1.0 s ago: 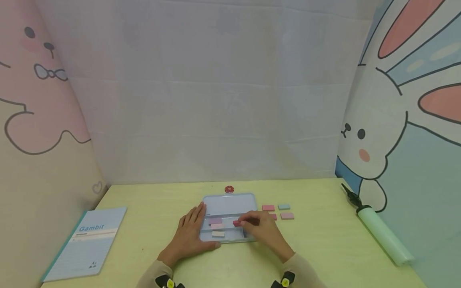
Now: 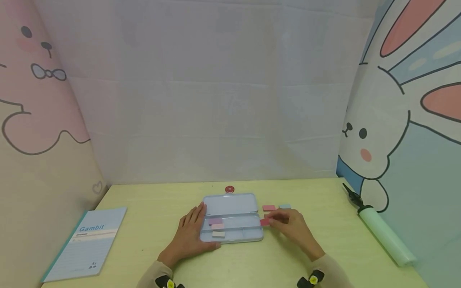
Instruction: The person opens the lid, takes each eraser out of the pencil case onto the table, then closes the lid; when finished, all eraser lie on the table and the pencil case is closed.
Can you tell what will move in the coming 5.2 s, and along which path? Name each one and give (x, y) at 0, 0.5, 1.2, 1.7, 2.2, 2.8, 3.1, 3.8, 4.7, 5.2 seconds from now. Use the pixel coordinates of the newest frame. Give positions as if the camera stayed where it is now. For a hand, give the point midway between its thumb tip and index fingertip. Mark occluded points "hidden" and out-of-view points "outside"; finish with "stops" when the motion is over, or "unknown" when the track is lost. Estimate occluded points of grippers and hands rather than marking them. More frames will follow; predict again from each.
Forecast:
right hand: (266, 220) (271, 221) (271, 224) (273, 224) (275, 224) (266, 212) (252, 211) (224, 223) (220, 225) (219, 225)

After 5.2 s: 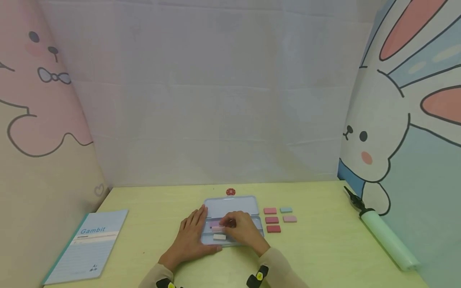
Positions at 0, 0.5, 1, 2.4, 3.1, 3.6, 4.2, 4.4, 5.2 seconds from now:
pale pink eraser: (218, 229) (220, 226) (236, 218) (285, 222) (291, 226) stops
right hand: (220, 229) (223, 224) (239, 217) (286, 219) (292, 223) (295, 224) (292, 220) (285, 216) (244, 223)

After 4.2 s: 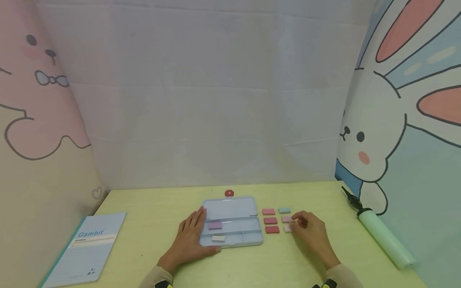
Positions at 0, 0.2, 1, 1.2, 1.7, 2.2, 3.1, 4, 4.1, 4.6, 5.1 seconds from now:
white eraser: (218, 238) (218, 238) (218, 238) (218, 238) (218, 238) (219, 238) (216, 239) (218, 237) (221, 236) (242, 231) (260, 231)
right hand: (290, 221) (283, 218) (243, 226) (235, 229) (224, 236) (222, 234) (218, 237) (217, 234) (220, 234) (240, 230) (260, 232)

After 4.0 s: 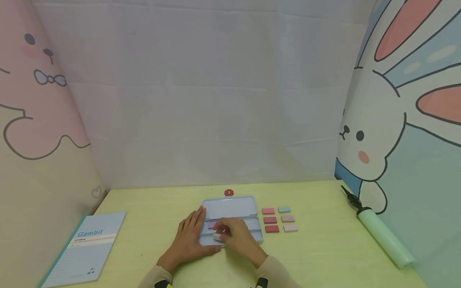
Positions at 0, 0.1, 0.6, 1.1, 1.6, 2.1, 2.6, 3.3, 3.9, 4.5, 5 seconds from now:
white eraser: (218, 237) (220, 235) (242, 231) (260, 231) (273, 237) stops
right hand: (217, 234) (219, 233) (240, 229) (260, 232) (272, 237) (272, 239) (272, 228) (246, 220) (224, 225) (218, 225) (217, 226)

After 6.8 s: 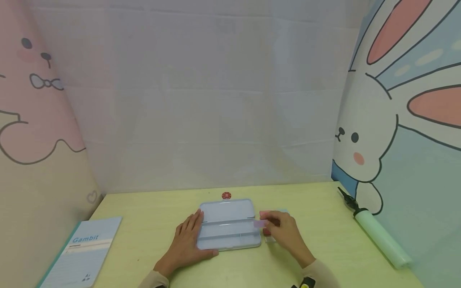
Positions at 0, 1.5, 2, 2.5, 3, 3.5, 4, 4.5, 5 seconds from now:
purple eraser: (260, 224) (290, 238) stops
right hand: (262, 222) (293, 236) (289, 228) (277, 214) (258, 204) (252, 195) (247, 190) (249, 186) (241, 195)

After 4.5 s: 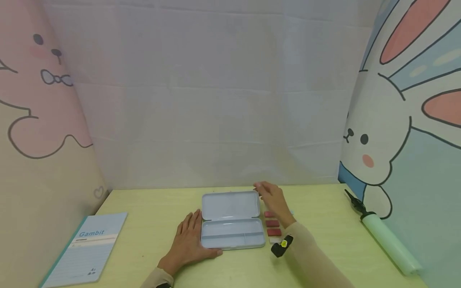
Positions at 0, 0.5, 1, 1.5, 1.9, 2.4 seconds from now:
pale blue pencil case: (232, 221) (232, 225) (232, 231) stops
right hand: (253, 186) (246, 194) (245, 210) (245, 222) (246, 228) (246, 230)

